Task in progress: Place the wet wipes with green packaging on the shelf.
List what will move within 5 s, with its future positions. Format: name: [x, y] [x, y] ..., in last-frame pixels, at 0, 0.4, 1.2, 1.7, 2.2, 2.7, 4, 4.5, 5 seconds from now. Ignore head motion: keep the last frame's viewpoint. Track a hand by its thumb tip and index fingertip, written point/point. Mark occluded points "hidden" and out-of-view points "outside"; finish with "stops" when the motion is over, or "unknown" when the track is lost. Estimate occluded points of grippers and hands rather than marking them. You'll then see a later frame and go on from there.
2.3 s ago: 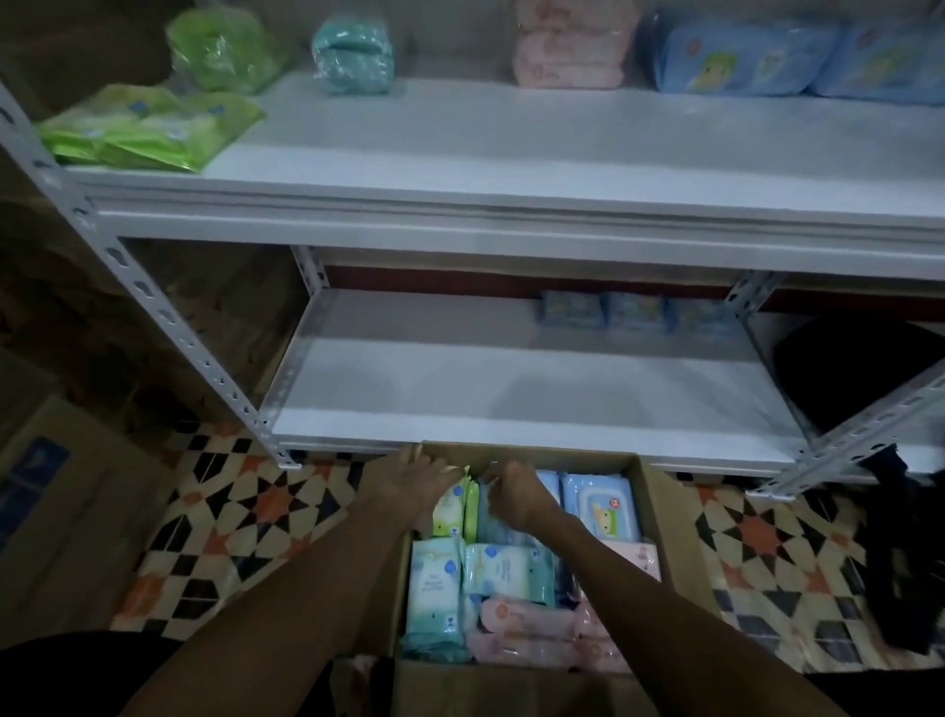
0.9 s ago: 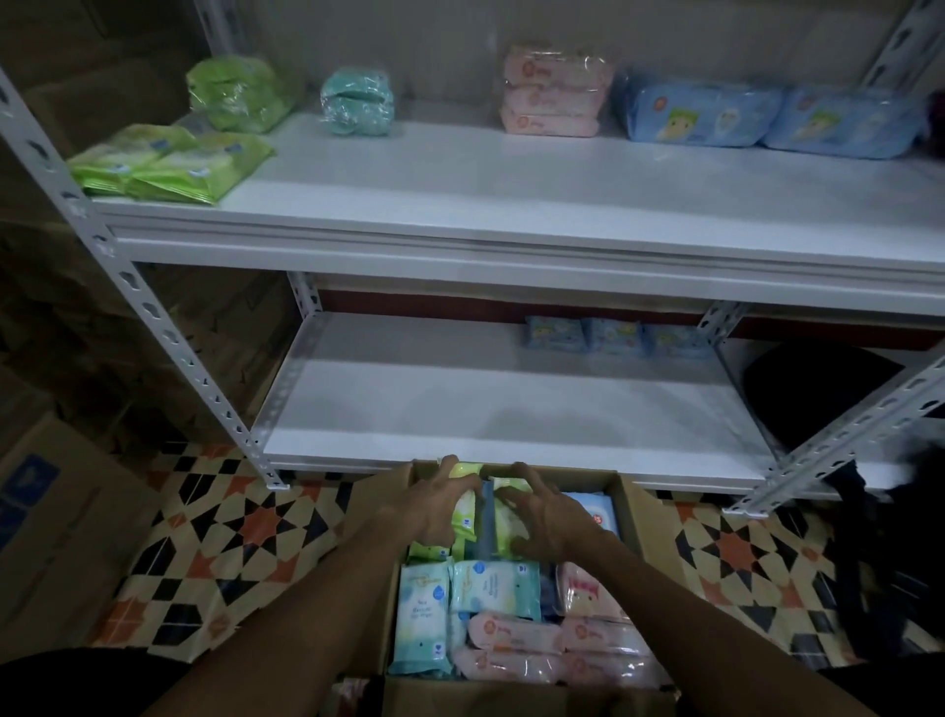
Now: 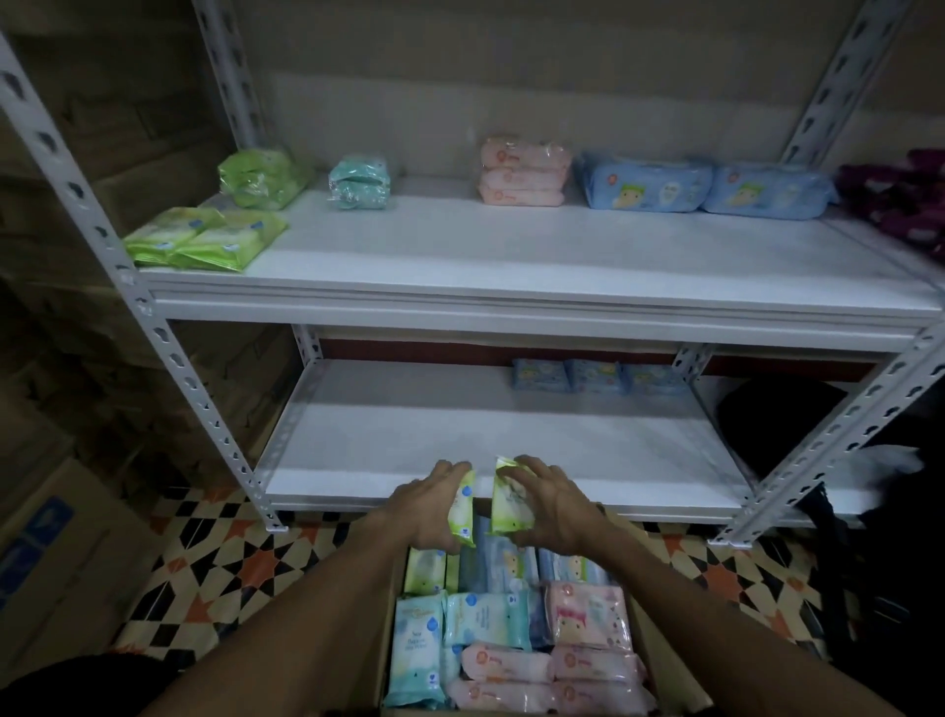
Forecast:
green wet wipes pack: [462, 509] [441, 408] [287, 182] [206, 200] [183, 234] [170, 237] [154, 207] stops
green wet wipes pack: [509, 498] [498, 402] [375, 217] [270, 211] [225, 231] [220, 235] [219, 216] stops
left hand: [459, 550]/[471, 465] [428, 456]/[448, 387] [265, 221]/[285, 128] [158, 228]/[197, 160] [141, 242]/[187, 177] [122, 199]/[169, 195] [487, 417]/[483, 391] [428, 539]/[445, 504] [422, 571]/[445, 522]
right hand: [510, 542]/[501, 468] [502, 449]/[490, 378] [359, 233]/[347, 164] [248, 220]/[244, 166] [192, 233]/[197, 191] [140, 215]/[205, 209] [525, 404]/[549, 424] [484, 499]/[498, 517] [480, 532]/[500, 544]

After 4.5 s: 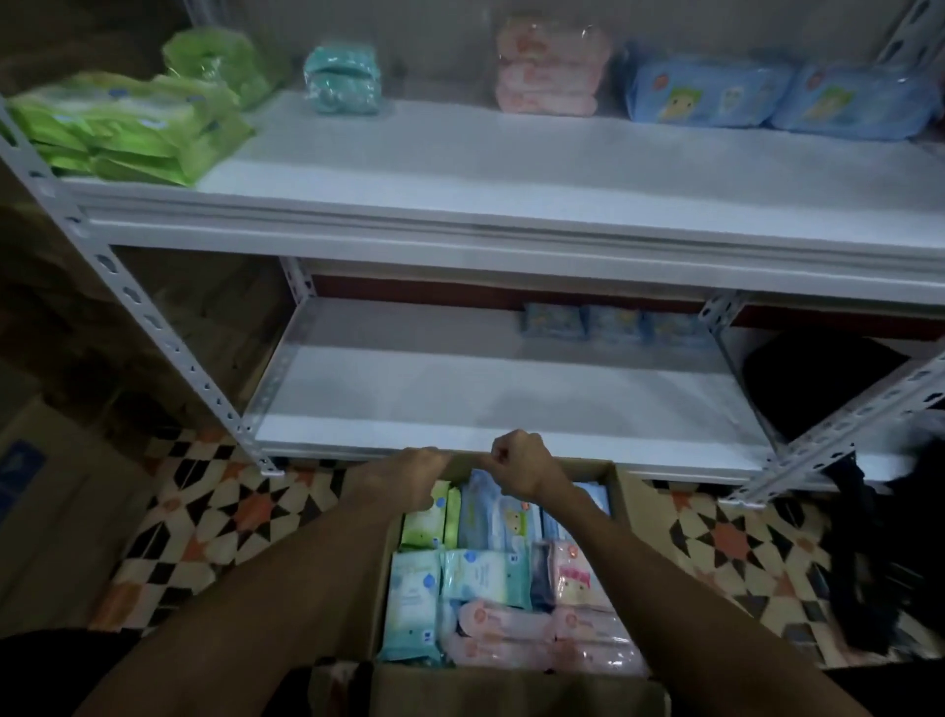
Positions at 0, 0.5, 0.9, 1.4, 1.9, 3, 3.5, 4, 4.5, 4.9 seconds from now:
green wet wipes pack: [425, 517] [425, 517] [440, 514] [414, 469] [397, 482] [413, 482] [413, 487] [420, 484] [408, 408] [364, 314]
green wet wipes pack: [452, 517] [452, 517] [452, 517] [452, 517] [448, 528] [515, 509] [513, 511] [522, 490] [512, 387] [492, 321]
left hand: [427, 496]/[445, 459] [420, 525]/[446, 476] [427, 523]/[446, 491] [402, 503]/[435, 453] [387, 512]/[420, 468] [394, 520]/[430, 475] [393, 521]/[430, 476] [399, 513]/[431, 462] [399, 439]/[435, 340] [365, 361]/[385, 227]
right hand: [487, 458]/[501, 476] [481, 489]/[502, 503] [484, 500]/[498, 514] [468, 491]/[473, 506] [451, 502]/[452, 496] [533, 492]/[524, 478] [532, 558]/[507, 490] [521, 531]/[510, 466] [520, 441]/[501, 357] [497, 386]/[471, 287]

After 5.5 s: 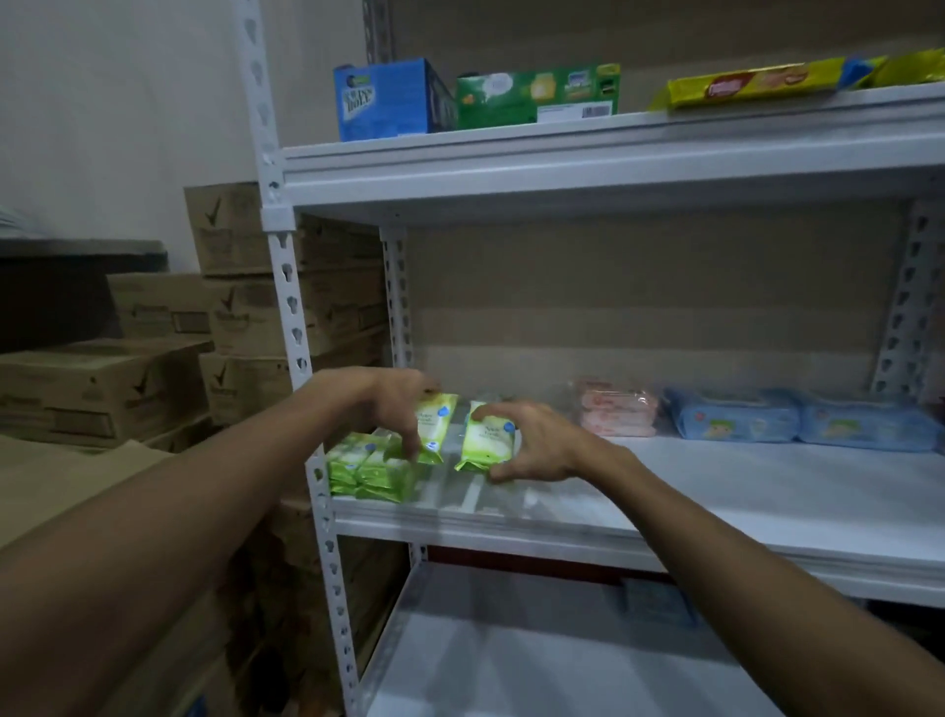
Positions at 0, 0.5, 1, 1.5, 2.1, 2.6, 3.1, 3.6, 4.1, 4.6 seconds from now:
green wet wipes pack: [434, 426] [364, 439] [351, 447] stops
green wet wipes pack: [487, 439] [399, 438] [384, 449] [385, 452] stops
left hand: [419, 465]/[439, 401] [350, 461]/[362, 421] [327, 451]/[334, 437] [352, 429]/[338, 436] [391, 419]/[398, 411] [548, 527]/[540, 513] [551, 667]/[548, 593] outside unknown
right hand: [489, 476]/[475, 415] [397, 456]/[395, 413] [377, 467]/[384, 430] [359, 455]/[384, 434] [463, 424]/[467, 449] [606, 536]/[599, 520] [599, 668]/[591, 603] outside outside outside

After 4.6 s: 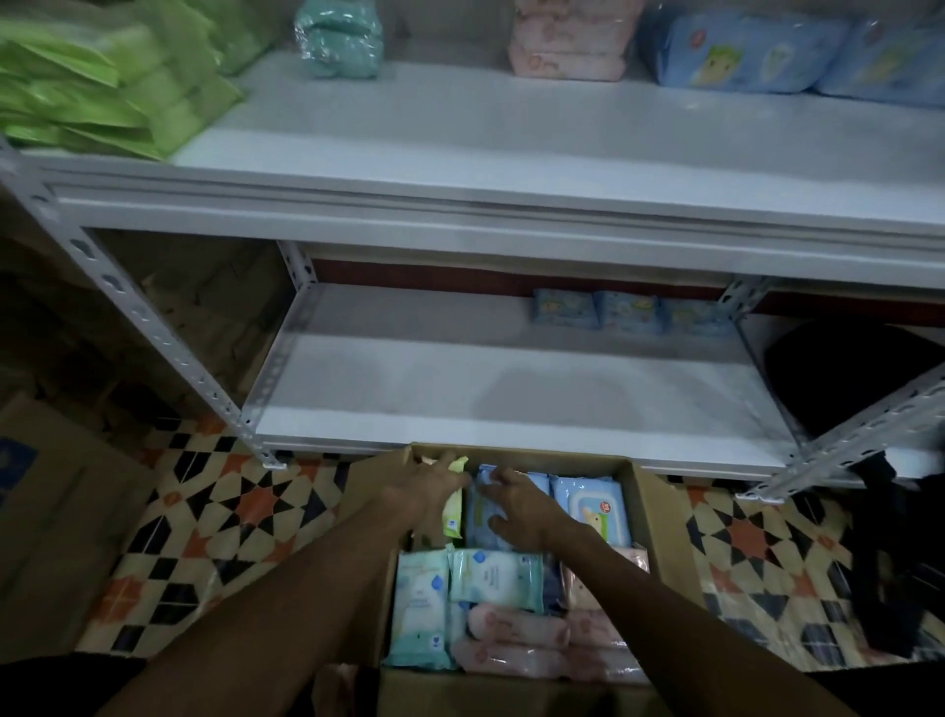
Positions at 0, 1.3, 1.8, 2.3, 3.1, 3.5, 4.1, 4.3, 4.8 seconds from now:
green wet wipes pack: [452, 500] [395, 474] [441, 474] [472, 404] outside outside outside outside outside
green wet wipes pack: hidden [429, 519] [479, 466] [531, 386] outside outside [115, 29] [102, 24] [105, 4]
left hand: [435, 542]/[467, 483] [397, 526]/[416, 443] [439, 526]/[437, 421] [455, 453]/[473, 328] outside outside outside outside outside
right hand: [495, 519]/[483, 484] [422, 548]/[410, 487] [487, 511]/[472, 424] [550, 457]/[517, 347] [346, 11]/outside outside [20, 3]/outside outside outside

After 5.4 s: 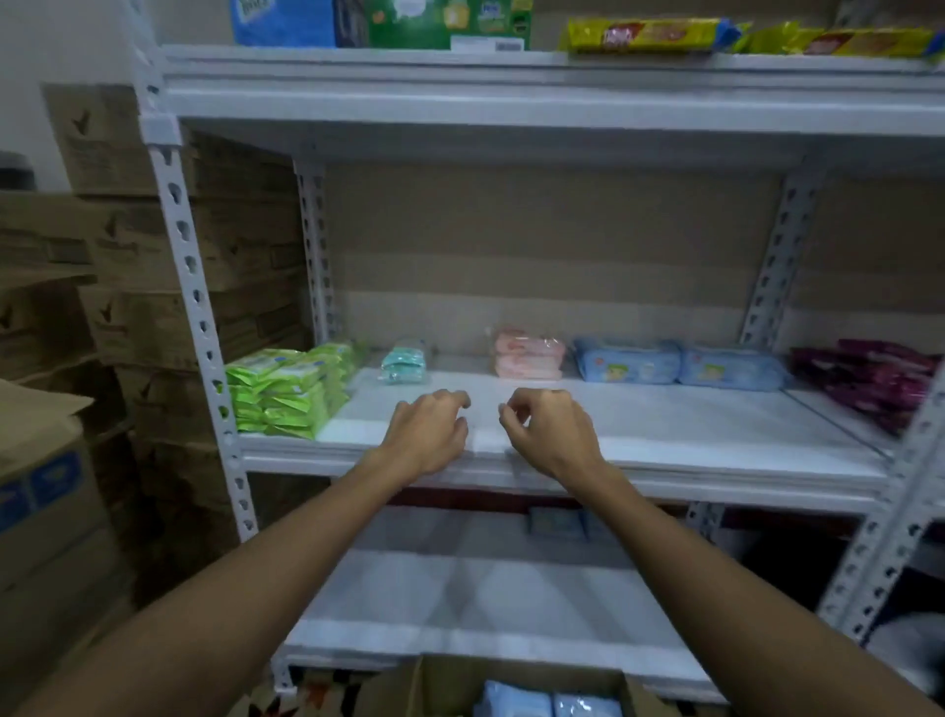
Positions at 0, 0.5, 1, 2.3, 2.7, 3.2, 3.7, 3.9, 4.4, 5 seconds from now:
green wet wipes pack: outside outside outside [473, 714] [473, 715] [467, 678] [451, 544] [436, 502] [363, 355] [321, 354]
light blue wet wipes pack: outside outside outside outside outside [520, 690] [508, 553] [496, 513] [417, 421] [353, 419]
left hand: [461, 416]/[466, 400] [462, 596]/[464, 564] outside outside/[485, 715] outside/[484, 670] outside/[477, 626] [451, 593]/[469, 493] [437, 549]/[452, 458] [350, 394]/[381, 320] [307, 380]/[337, 326]
right hand: [506, 406]/[511, 419] [508, 581]/[507, 569] outside outside/[525, 694] outside outside/[522, 678] [502, 599]/[510, 540] [491, 556]/[500, 500] [408, 445]/[418, 406] [339, 431]/[354, 407]

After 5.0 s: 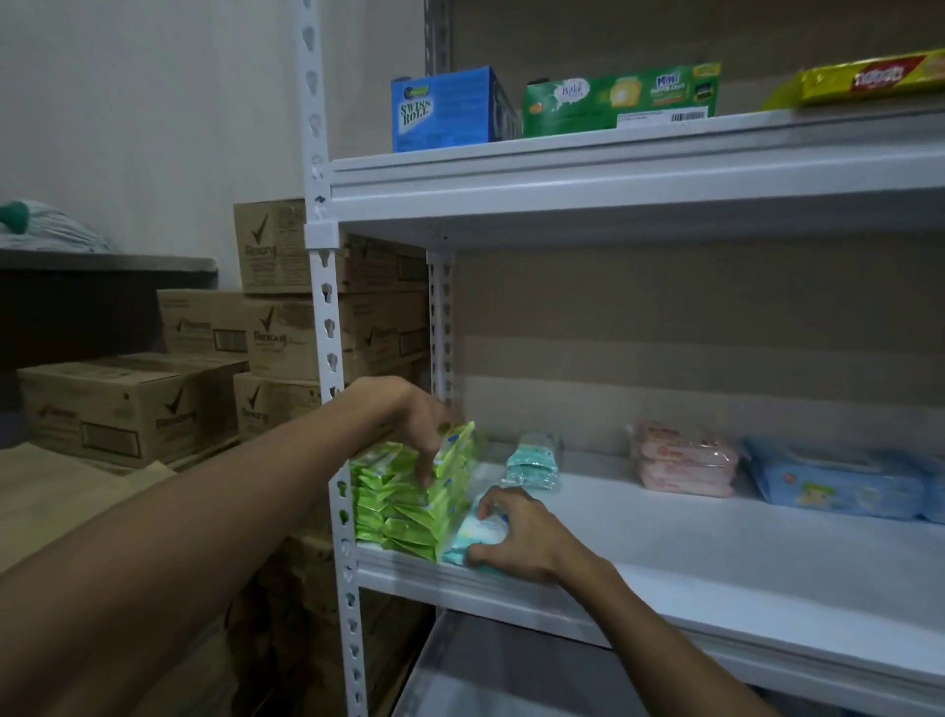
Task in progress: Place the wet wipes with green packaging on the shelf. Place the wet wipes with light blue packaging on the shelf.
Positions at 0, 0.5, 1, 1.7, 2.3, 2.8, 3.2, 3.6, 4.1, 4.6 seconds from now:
green wet wipes pack: [447, 455] [443, 467] [443, 465] [427, 466] [427, 466] hidden hidden hidden hidden hidden
left hand: [432, 486]/[463, 419] [428, 490]/[449, 425] [425, 498]/[450, 434] [605, 533]/[621, 491] outside/[666, 710] outside outside outside outside outside
right hand: [465, 554]/[480, 520] [456, 536]/[477, 510] [487, 519]/[485, 532] [706, 572]/[705, 577] outside outside outside outside outside outside

